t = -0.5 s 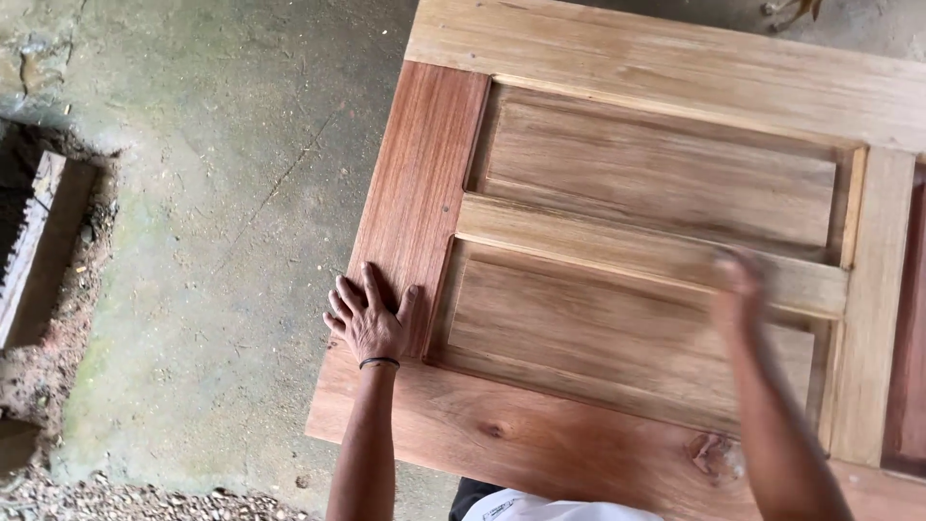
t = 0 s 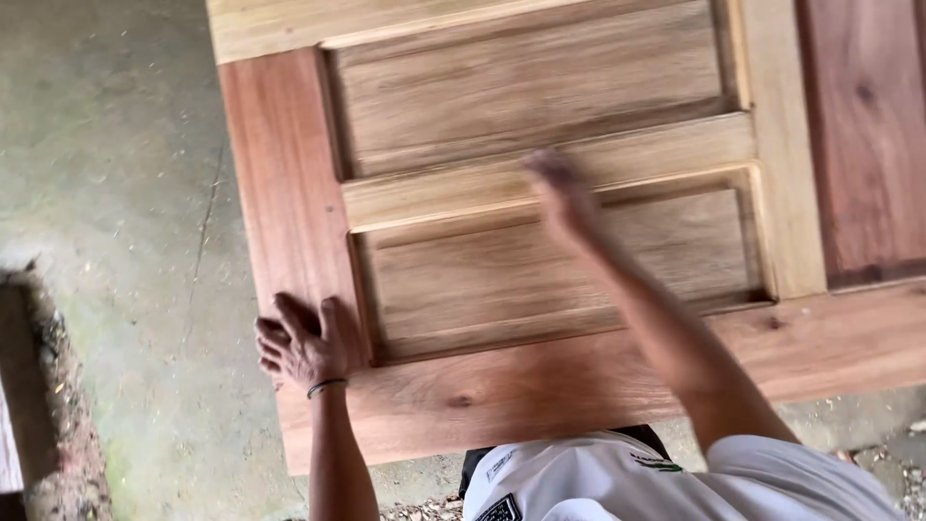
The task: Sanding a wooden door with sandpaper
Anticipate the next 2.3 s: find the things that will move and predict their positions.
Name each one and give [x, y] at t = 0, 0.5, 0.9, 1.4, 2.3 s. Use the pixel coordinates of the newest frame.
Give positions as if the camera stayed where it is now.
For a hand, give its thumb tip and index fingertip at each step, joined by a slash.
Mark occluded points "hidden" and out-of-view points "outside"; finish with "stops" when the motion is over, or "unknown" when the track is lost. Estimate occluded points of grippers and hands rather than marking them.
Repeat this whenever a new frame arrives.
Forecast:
small piece of sandpaper: [538, 169] [510, 172] [684, 141] [279, 394] [239, 167]
left hand: [329, 303]/[276, 302] [328, 299]/[275, 296] [281, 370]/[281, 371] [276, 429]/[289, 421] [307, 445]/[296, 432]
right hand: [541, 185]/[525, 169] [515, 197]/[499, 171] [709, 143]/[692, 119] [314, 405]/[287, 420] [233, 164]/[235, 160]

